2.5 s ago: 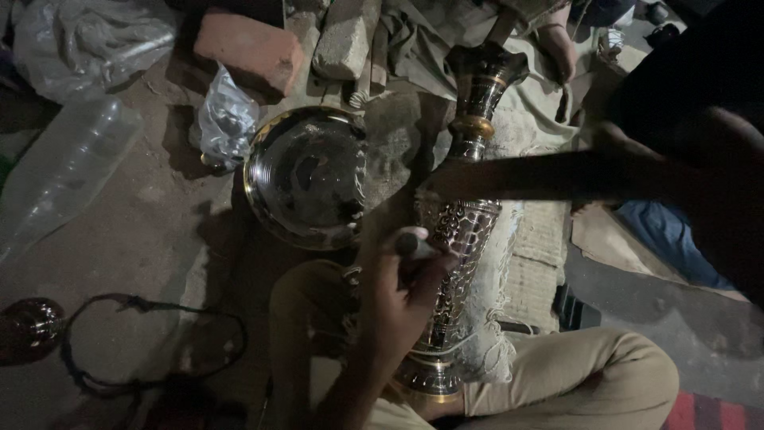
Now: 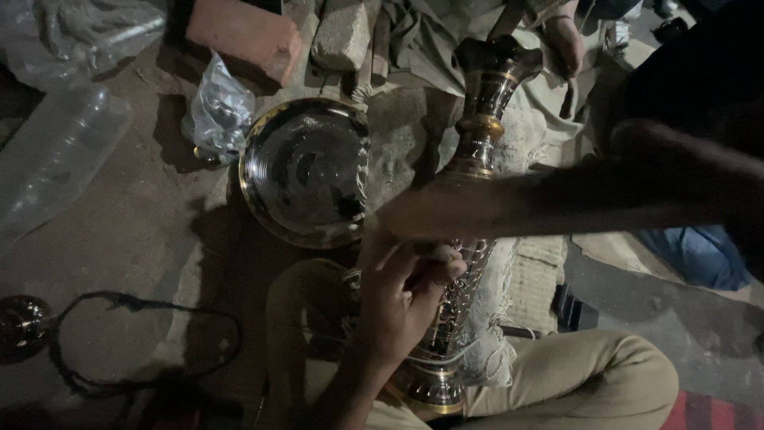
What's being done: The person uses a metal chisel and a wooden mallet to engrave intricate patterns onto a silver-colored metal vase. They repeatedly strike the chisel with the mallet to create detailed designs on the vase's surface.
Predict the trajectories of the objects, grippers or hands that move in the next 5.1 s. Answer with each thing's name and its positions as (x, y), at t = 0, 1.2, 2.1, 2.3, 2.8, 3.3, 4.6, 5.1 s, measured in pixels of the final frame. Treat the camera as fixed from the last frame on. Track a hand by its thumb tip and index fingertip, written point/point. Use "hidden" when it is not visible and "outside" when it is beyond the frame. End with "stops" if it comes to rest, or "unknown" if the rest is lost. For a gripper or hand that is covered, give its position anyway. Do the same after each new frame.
dark metal chisel: (437, 252) (554, 274) (748, 368) (748, 365) (720, 344) (701, 336) outside outside
wooden stick mallet: hidden (700, 313) outside outside (749, 349) outside outside outside
left hand: (465, 269)/(449, 256) (565, 320)/(570, 252) (725, 411)/(755, 345) (726, 406)/(761, 344) (698, 384)/(724, 326) (672, 368)/(711, 320) outside outside

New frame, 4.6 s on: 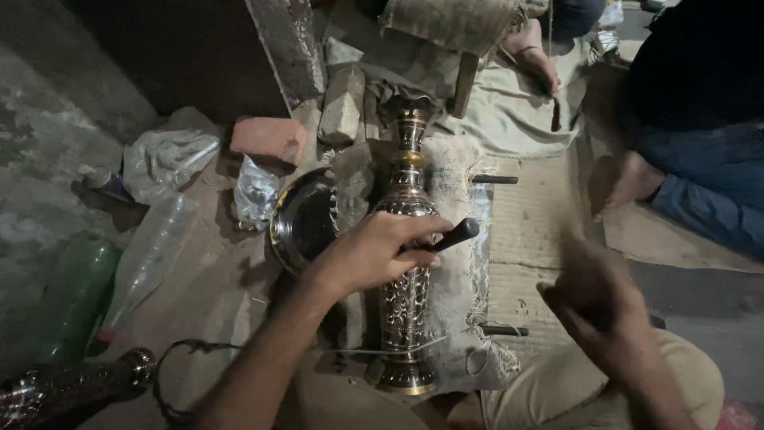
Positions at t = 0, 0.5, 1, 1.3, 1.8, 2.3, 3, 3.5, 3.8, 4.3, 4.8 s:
dark metal chisel: (446, 239) (458, 233) (451, 231) (446, 231) (428, 230) (428, 251) (338, 252) (333, 259) (333, 251) (336, 249) (329, 246)
wooden stick mallet: (583, 269) (588, 226) (555, 244) (580, 276) (574, 260) (542, 291) (401, 173) (391, 226) (389, 211) (406, 212) (398, 202)
left hand: (441, 264)/(456, 223) (450, 258)/(462, 223) (436, 254)/(457, 221) (431, 252)/(450, 219) (411, 253)/(432, 220) (401, 261)/(440, 244) (358, 268)/(343, 249) (355, 267)/(345, 253) (351, 271)/(338, 258) (353, 263)/(346, 252) (345, 263)/(336, 242)
right hand: (551, 304)/(572, 250) (559, 290)/(581, 246) (567, 297)/(587, 247) (563, 301)/(577, 258) (565, 312)/(584, 264) (547, 323)/(567, 290) (421, 221)/(414, 178) (464, 219)/(417, 189) (476, 237)/(450, 189) (483, 217)/(448, 169) (460, 224)/(440, 169)

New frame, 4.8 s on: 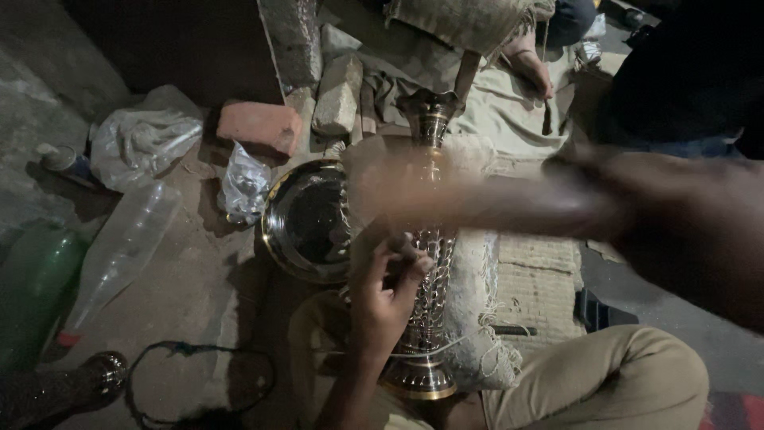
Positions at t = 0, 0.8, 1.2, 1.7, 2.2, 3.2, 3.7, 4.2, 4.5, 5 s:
dark metal chisel: (407, 248) (463, 228) (448, 223) (443, 222) (435, 219) (434, 213) (416, 194) (439, 226) (451, 228) (445, 228)
wooden stick mallet: (501, 203) (531, 231) (554, 233) (610, 229) (552, 245) (616, 221) (586, 223) (578, 148) (520, 157) (513, 168)
left hand: (427, 267)/(414, 245) (455, 255)/(473, 216) (439, 250)/(461, 210) (430, 245)/(450, 211) (420, 239)/(442, 214) (419, 237)/(441, 206) (433, 219)/(427, 192) (466, 241)/(448, 228) (476, 243)/(457, 223) (468, 245)/(450, 224)
right hand: (581, 229)/(563, 168) (576, 294)/(584, 250) (588, 280)/(582, 238) (564, 284)/(590, 244) (585, 300)/(599, 252) (582, 275)/(603, 226) (613, 298)/(636, 236) (624, 210)/(616, 147) (637, 186)/(603, 129) (638, 196)/(607, 145)

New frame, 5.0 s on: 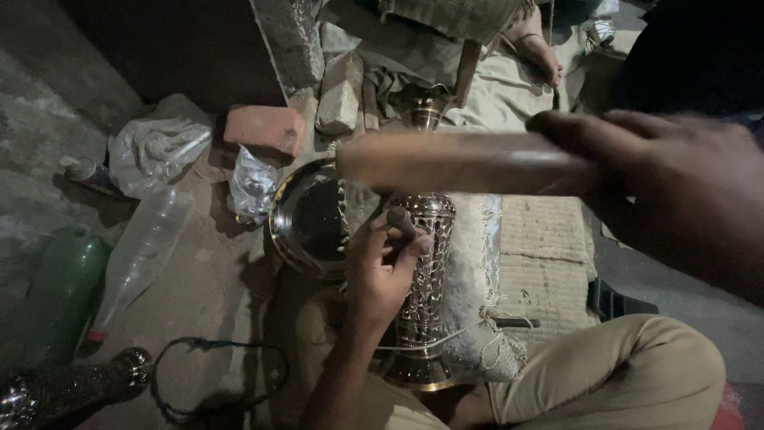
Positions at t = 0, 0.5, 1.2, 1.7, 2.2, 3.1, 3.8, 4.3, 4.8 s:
dark metal chisel: (406, 226) (405, 224) (395, 216) (387, 213) (478, 208) (485, 205) (479, 202) (467, 203) (455, 205)
wooden stick mallet: (472, 164) (477, 178) (483, 172) (488, 164) (528, 229) (566, 220) (614, 212) (619, 223) (620, 236)
left hand: (428, 241)/(411, 221) (425, 240)/(410, 222) (416, 237)/(401, 201) (404, 228)/(391, 208) (465, 234)/(489, 194) (467, 230)/(489, 194) (457, 229)/(483, 193) (444, 226)/(469, 196) (433, 227)/(459, 197)
right hand: (590, 187)/(561, 136) (573, 181)/(547, 131) (588, 180)/(554, 130) (602, 174)/(575, 136) (553, 274)/(567, 235) (589, 272)/(617, 234) (579, 273)/(611, 232) (592, 279)/(604, 242) (596, 281)/(623, 238)

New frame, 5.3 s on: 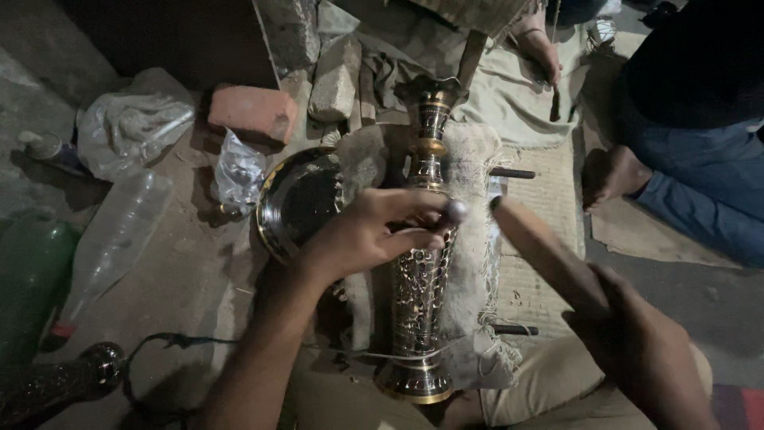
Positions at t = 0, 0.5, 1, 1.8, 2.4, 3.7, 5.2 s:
dark metal chisel: (442, 216) (444, 219) (435, 216) (428, 216) (437, 214) (455, 199) (438, 197)
wooden stick mallet: (552, 257) (549, 229) (603, 219) (547, 228) (531, 230) (667, 220) (584, 240)
left hand: (445, 245)/(465, 208) (428, 243)/(451, 203) (417, 246)/(441, 205) (411, 240)/(436, 205) (417, 239)/(441, 209) (431, 220)/(461, 193) (411, 212)/(443, 191)
right hand: (572, 322)/(595, 268) (593, 282)/(613, 239) (581, 276)/(606, 223) (601, 276)/(603, 227) (582, 292)/(587, 232) (571, 287)/(603, 236) (569, 267)/(596, 220)

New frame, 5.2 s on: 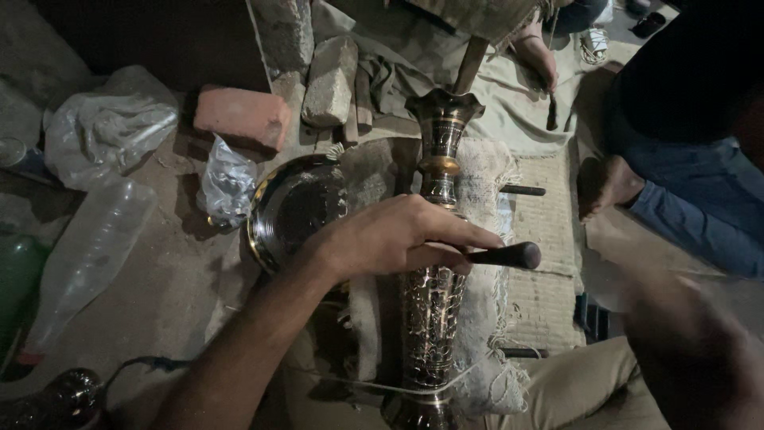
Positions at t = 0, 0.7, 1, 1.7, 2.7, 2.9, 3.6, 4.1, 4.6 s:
dark metal chisel: (497, 256) (528, 261) (540, 274) (455, 260) (442, 257) (440, 250) (446, 245) (455, 256) (474, 259)
wooden stick mallet: (651, 299) (742, 309) (638, 307) (587, 238) (520, 196) (517, 187) (536, 186) (556, 156) (600, 196)
left hand: (463, 271)/(503, 249) (494, 275)/(528, 254) (488, 278)/(535, 265) (491, 279)/(466, 263) (474, 278)/(454, 259) (472, 271)/(454, 253) (472, 263)/(459, 242) (488, 276)/(454, 237) (511, 280)/(478, 248)
right hand: (632, 327)/(666, 277) (658, 346)/(689, 295) (657, 351)/(688, 317) (690, 284)/(673, 232) (673, 216)/(624, 144) (675, 205)/(621, 147) (666, 181)/(620, 122) (676, 182)/(640, 116) (749, 233)/(724, 163)

